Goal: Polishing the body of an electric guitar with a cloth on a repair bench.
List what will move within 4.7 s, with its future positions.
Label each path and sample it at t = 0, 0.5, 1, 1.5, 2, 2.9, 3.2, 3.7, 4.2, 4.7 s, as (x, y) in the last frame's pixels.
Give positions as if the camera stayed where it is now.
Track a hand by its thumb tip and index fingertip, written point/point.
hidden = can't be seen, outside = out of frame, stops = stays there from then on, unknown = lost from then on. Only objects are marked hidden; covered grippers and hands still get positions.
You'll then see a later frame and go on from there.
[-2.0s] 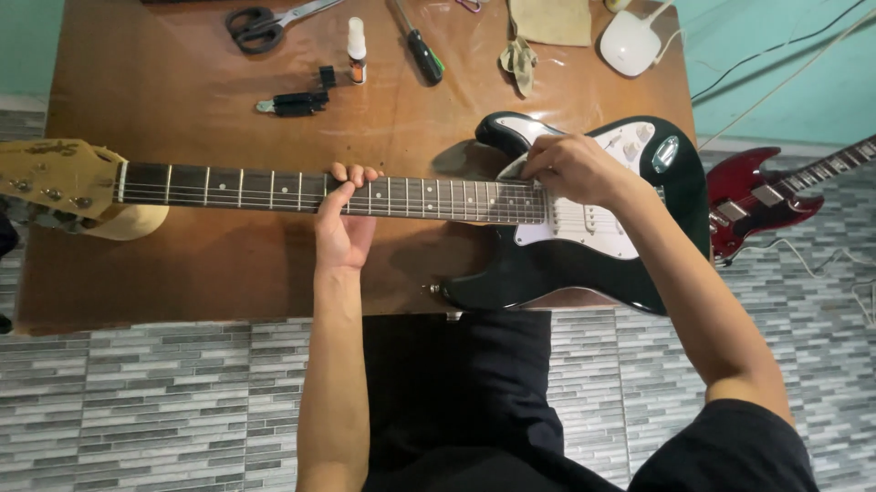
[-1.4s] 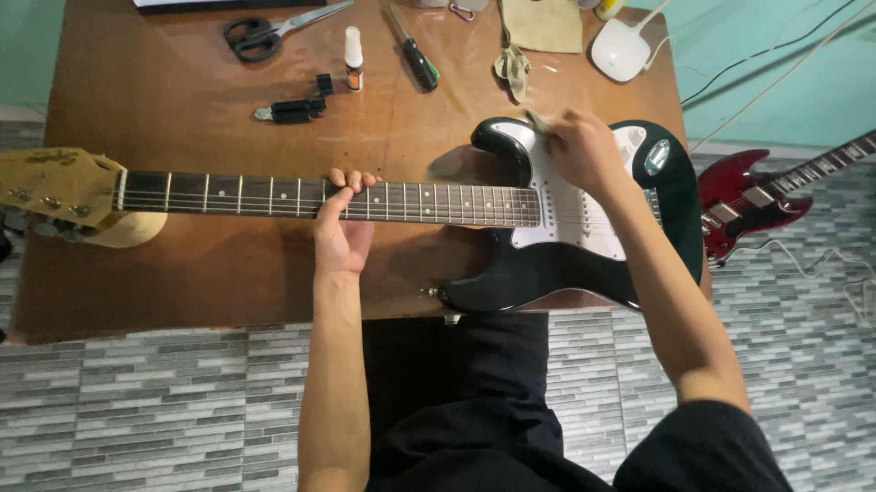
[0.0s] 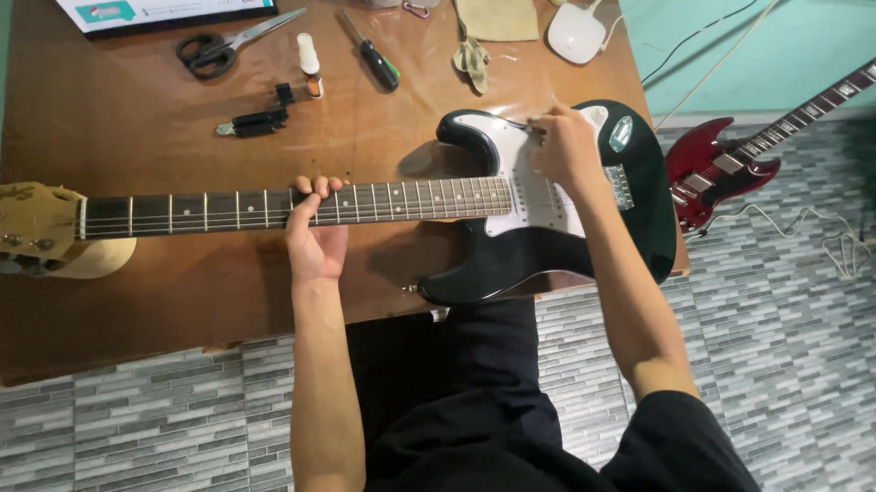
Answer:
small grey-beige polishing cloth: (535, 130) (507, 116) (456, 122) (522, 128) (581, 106) (541, 123) (538, 115) (449, 111) (449, 119) (491, 140)
right hand: (534, 138)/(526, 136) (512, 129)/(502, 128) (463, 121)/(464, 117) (527, 123)/(517, 129) (598, 97)/(592, 90) (562, 120)/(557, 120) (546, 117)/(535, 128) (472, 116)/(456, 123) (468, 136)/(468, 141) (494, 166)/(489, 162)

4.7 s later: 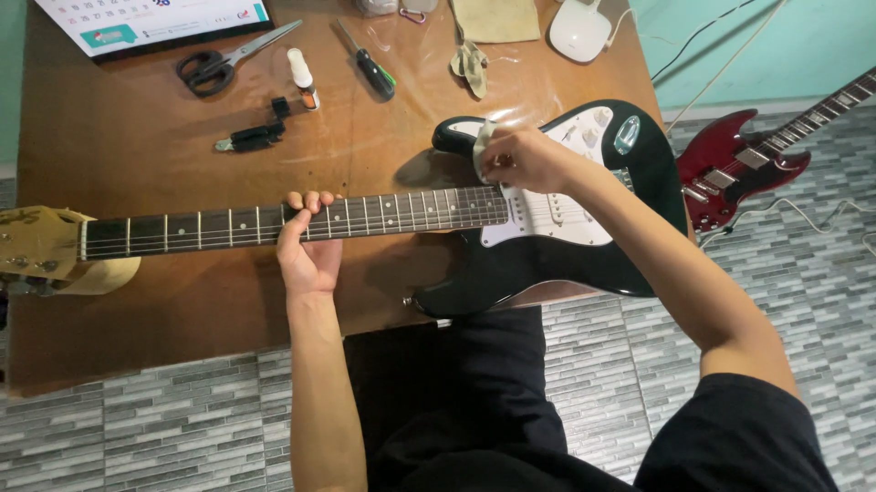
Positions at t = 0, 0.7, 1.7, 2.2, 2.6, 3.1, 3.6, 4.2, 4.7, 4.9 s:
small grey-beige polishing cloth: (485, 148) (491, 152) (500, 165) (474, 127) (443, 124) (502, 121) (426, 138) (462, 127) (435, 136) (447, 130)
right hand: (489, 173)/(483, 170) (494, 173)/(492, 160) (493, 161)/(504, 159) (490, 128)/(497, 135) (449, 125)/(455, 122) (507, 119)/(502, 120) (429, 127)/(428, 126) (472, 127)/(470, 122) (446, 140)/(442, 134) (461, 131)/(459, 127)

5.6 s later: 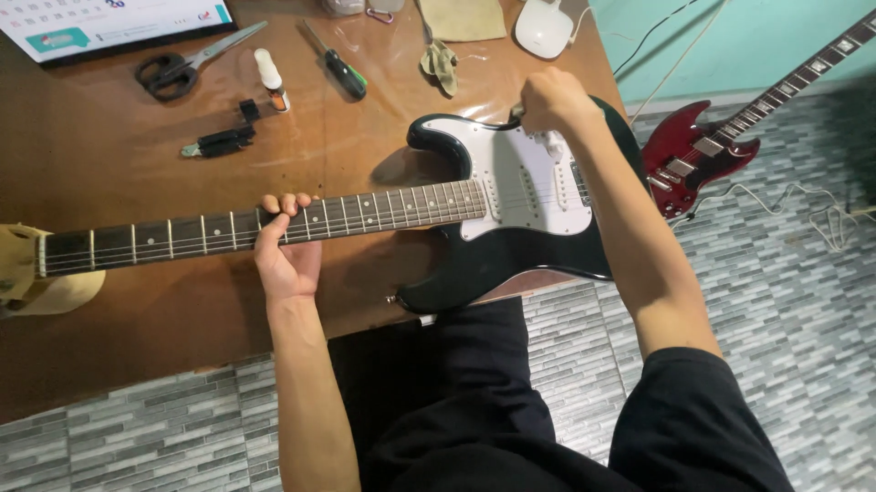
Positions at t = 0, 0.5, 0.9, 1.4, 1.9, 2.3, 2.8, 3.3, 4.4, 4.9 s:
small grey-beige polishing cloth: (520, 112) (531, 124) (561, 104) (576, 108) (567, 141) (577, 145) (569, 128) (570, 102) (565, 147) (576, 168)
right hand: (541, 119)/(538, 123) (536, 110)/(536, 111) (578, 92)/(585, 91) (593, 109)/(581, 104) (586, 146)/(576, 138) (593, 146)/(581, 142) (569, 103)/(586, 129) (582, 110)/(570, 96) (558, 128)/(574, 132) (554, 141)/(580, 151)

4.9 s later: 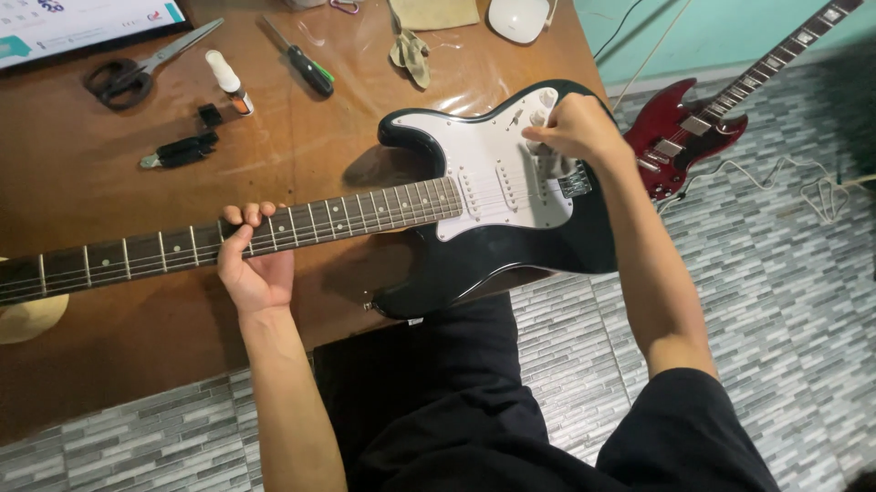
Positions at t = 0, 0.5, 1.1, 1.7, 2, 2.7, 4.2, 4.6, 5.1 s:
small grey-beige polishing cloth: (553, 159) (574, 124) (568, 83) (554, 128) (560, 125) (555, 123) (609, 195) (589, 218) (574, 146)
right hand: (529, 131)/(556, 141) (578, 112)/(593, 122) (564, 91)/(562, 82) (565, 130)/(556, 128) (578, 131)/(559, 130) (565, 128)/(559, 130) (619, 201)/(609, 197) (603, 219)/(593, 207) (591, 156)/(577, 144)

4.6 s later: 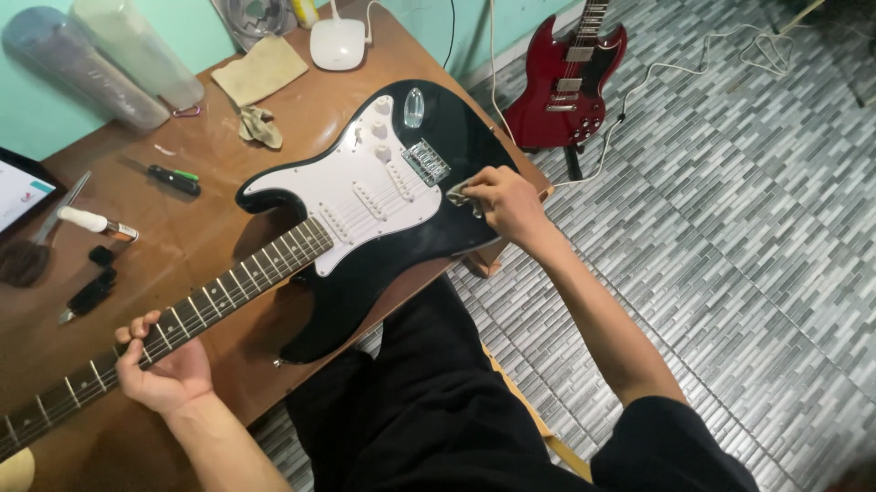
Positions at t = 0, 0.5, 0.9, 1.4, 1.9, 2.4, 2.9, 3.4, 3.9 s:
small grey-beige polishing cloth: (464, 197) (425, 139) (437, 144) (460, 191) (478, 129) (457, 224) (448, 242) (395, 265) (513, 192)
left hand: (137, 346)/(123, 343) (138, 344)/(127, 340) (143, 344)/(129, 341) (135, 347)/(124, 345) (137, 345)/(127, 347) (106, 359)/(115, 333) (212, 374)/(226, 332) (229, 381)/(256, 338) (234, 375)/(259, 343)
right hand: (478, 192)/(462, 185) (445, 141)/(428, 137) (455, 147)/(435, 145) (467, 197)/(464, 194) (490, 132)/(482, 128) (450, 250)/(444, 228) (403, 306)/(416, 253) (346, 350)/(356, 288) (472, 219)/(485, 186)

